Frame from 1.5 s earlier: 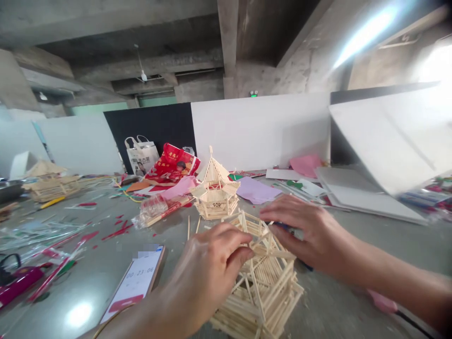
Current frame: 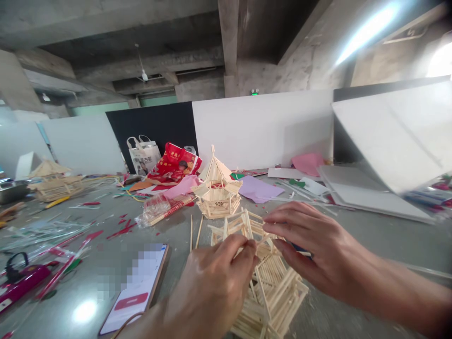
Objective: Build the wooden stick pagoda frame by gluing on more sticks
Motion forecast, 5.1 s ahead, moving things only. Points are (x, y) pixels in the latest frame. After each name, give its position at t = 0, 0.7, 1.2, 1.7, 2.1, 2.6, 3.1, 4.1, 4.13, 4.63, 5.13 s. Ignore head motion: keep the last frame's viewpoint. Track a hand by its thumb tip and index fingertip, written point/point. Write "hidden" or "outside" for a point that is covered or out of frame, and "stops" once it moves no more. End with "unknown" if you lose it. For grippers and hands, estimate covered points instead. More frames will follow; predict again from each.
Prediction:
hexagonal wooden stick pagoda frame: (264, 277) (256, 269) (253, 272) (260, 277) (260, 277) (260, 277) (260, 277) (251, 273) (250, 273) (249, 276) (249, 276)
right hand: (281, 240)/(259, 231) (277, 259)/(258, 239) (268, 270)/(251, 253) (298, 272)/(272, 243) (319, 291)/(297, 258) (329, 293)/(306, 262) (328, 282)/(304, 252) (252, 243)/(254, 237) (252, 243)/(255, 237) (274, 251)/(267, 237) (316, 308)/(306, 309)

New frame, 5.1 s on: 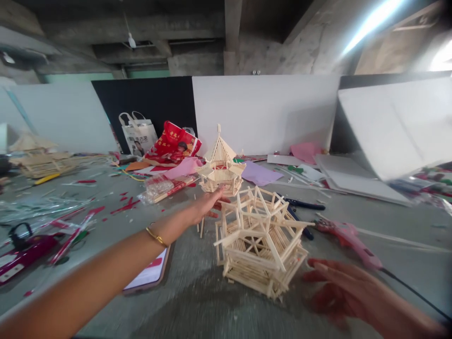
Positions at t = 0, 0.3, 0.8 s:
left hand: (227, 186)/(231, 203) (218, 191)/(227, 212) (221, 213)/(222, 214)
right hand: (316, 265)/(305, 268) (299, 250)/(291, 254) unknown

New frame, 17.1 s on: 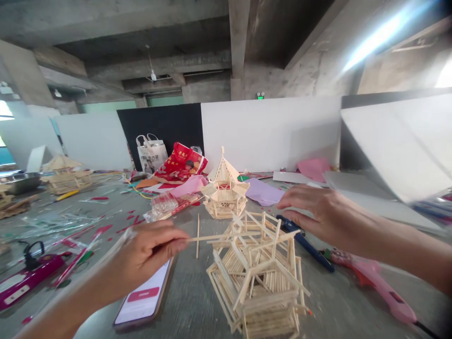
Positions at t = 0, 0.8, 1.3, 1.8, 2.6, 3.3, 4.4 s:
long wooden stick: hidden (215, 237) (215, 237) (217, 232) (216, 226) stops
right hand: (286, 211)/(278, 211) (279, 210)/(272, 215) (278, 211)/(273, 218) (272, 213)/(268, 221) (266, 216)/(265, 225) (267, 217)/(266, 226) (275, 217)/(267, 220)

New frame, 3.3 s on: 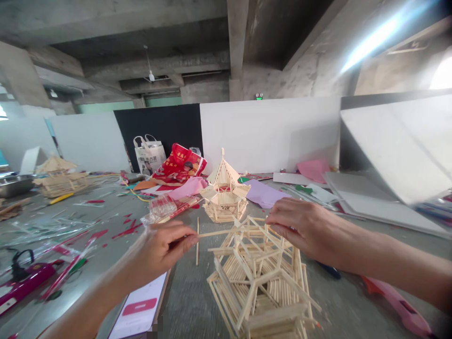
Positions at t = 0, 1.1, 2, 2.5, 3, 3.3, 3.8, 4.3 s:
left hand: (194, 239)/(197, 241) (194, 240)/(197, 242) (202, 240)/(206, 241) (200, 237)/(203, 241) (200, 237)/(201, 241) (198, 235)/(200, 237) stops
right hand: (272, 224)/(271, 234) (281, 224)/(271, 227) (280, 224)/(270, 228) (272, 222)/(268, 230) (275, 220)/(269, 228) (281, 220)/(271, 226) (280, 220)/(271, 224) (285, 217)/(274, 222)

